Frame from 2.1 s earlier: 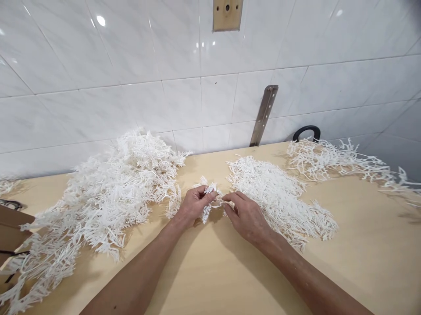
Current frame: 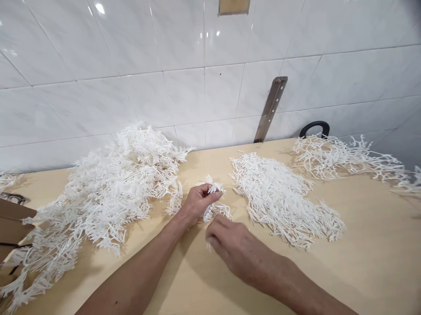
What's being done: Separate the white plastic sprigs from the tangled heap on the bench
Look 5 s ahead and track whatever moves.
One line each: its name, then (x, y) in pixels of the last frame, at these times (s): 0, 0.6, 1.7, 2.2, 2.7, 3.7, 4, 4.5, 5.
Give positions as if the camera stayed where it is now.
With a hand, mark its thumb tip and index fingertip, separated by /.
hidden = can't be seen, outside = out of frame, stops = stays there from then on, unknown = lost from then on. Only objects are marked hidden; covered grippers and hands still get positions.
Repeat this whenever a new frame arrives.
white plastic branch with sprigs: (214, 202) (222, 210) (220, 207) (224, 208) (225, 207) stops
left hand: (225, 193)/(217, 197) (230, 200)/(224, 202) (226, 192)/(217, 201) (232, 198)/(228, 202) (232, 200)/(223, 206) (227, 203)/(221, 207) (232, 203)/(226, 209) (233, 205)/(221, 212) (235, 208)/(226, 214)
right hand: (217, 235)/(214, 243) (234, 199)/(228, 196) (235, 199)/(236, 204) (240, 193)/(234, 191) (233, 200)/(231, 205) (248, 192)/(248, 196) (242, 191)/(240, 192) (234, 201)/(233, 206) (265, 180)/(266, 178)

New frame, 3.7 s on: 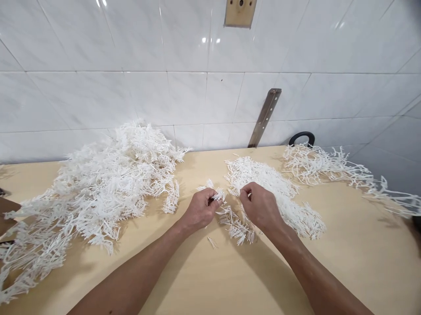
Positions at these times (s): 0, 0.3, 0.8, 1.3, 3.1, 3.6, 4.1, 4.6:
white plastic branch with sprigs: (221, 207) (223, 207) (223, 205) (223, 205) (218, 188) (222, 191) stops
left hand: (223, 202)/(218, 207) (228, 203)/(223, 208) (229, 204)/(217, 211) (232, 207)/(223, 213) (221, 188)/(215, 198) (229, 196)/(224, 206) (231, 197)/(225, 208) (232, 200)/(224, 211)
right hand: (243, 193)/(243, 197) (238, 192)/(236, 193) (230, 201)/(228, 206) (260, 182)/(261, 181) (222, 200)/(217, 205) (233, 195)/(227, 195) (231, 196)/(228, 197) (233, 200)/(230, 206)

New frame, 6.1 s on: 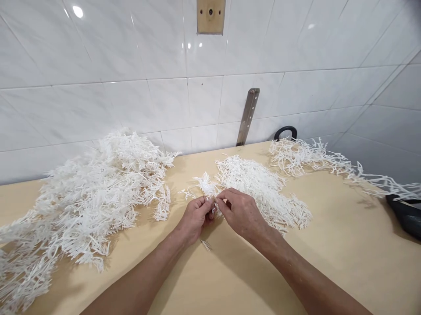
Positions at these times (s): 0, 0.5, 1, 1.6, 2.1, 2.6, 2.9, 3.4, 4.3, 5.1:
left hand: (219, 197)/(213, 210) (222, 202)/(213, 213) (216, 197)/(212, 207) (215, 198)/(211, 206) (215, 197)/(209, 205) (213, 195)/(209, 202) (213, 196)/(209, 203) (218, 199)/(210, 209) (209, 195)/(211, 203) (205, 191)/(208, 201)
right hand: (219, 199)/(217, 204) (227, 196)/(223, 200) (219, 199)/(216, 199) (218, 201)/(216, 205) (217, 201)/(213, 201) (216, 199)/(214, 205) (215, 202)/(215, 205) (217, 205)/(218, 211) (244, 180)/(244, 182) (217, 201)/(214, 202)

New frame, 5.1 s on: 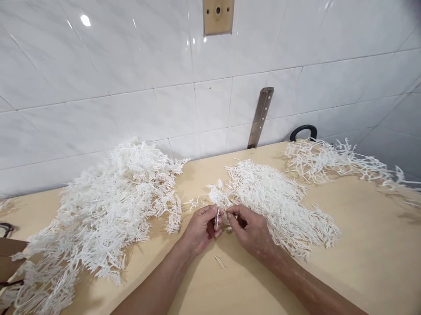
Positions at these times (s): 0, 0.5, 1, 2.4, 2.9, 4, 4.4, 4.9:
white plastic branch with sprigs: (218, 204) (221, 205) (225, 205) (223, 211) (222, 210) (224, 209) (224, 211) (227, 213)
left hand: (219, 205)/(222, 215) (227, 213)/(222, 228) (231, 221)/(228, 234) (224, 209)/(221, 215) (219, 205)/(217, 219) (220, 214)/(220, 215) (219, 215)/(220, 218) (221, 215)/(223, 220)

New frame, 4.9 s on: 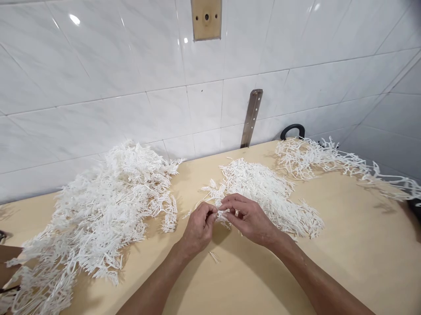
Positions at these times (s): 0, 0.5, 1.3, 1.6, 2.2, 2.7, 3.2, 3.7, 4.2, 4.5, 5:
right hand: (226, 214)/(218, 212) (226, 209)/(221, 213) (230, 211)/(226, 215) (227, 208)/(225, 212) (227, 211)/(225, 215) (229, 202)/(227, 203) (227, 211)/(222, 212) (232, 203)/(226, 203) (224, 213)/(220, 214) (226, 210)/(224, 215) (227, 212)/(225, 215)

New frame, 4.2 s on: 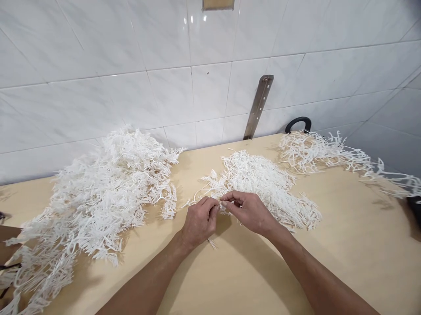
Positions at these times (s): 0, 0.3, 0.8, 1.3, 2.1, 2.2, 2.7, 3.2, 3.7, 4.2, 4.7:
right hand: (225, 202)/(220, 204) (226, 200)/(224, 205) (226, 201)/(225, 205) (234, 193)/(230, 192) (226, 202)/(224, 203) (226, 202)/(224, 202) (227, 205)/(225, 206) (252, 183)/(254, 185) (229, 200)/(222, 199) (226, 200)/(222, 202) (227, 203)/(225, 205)

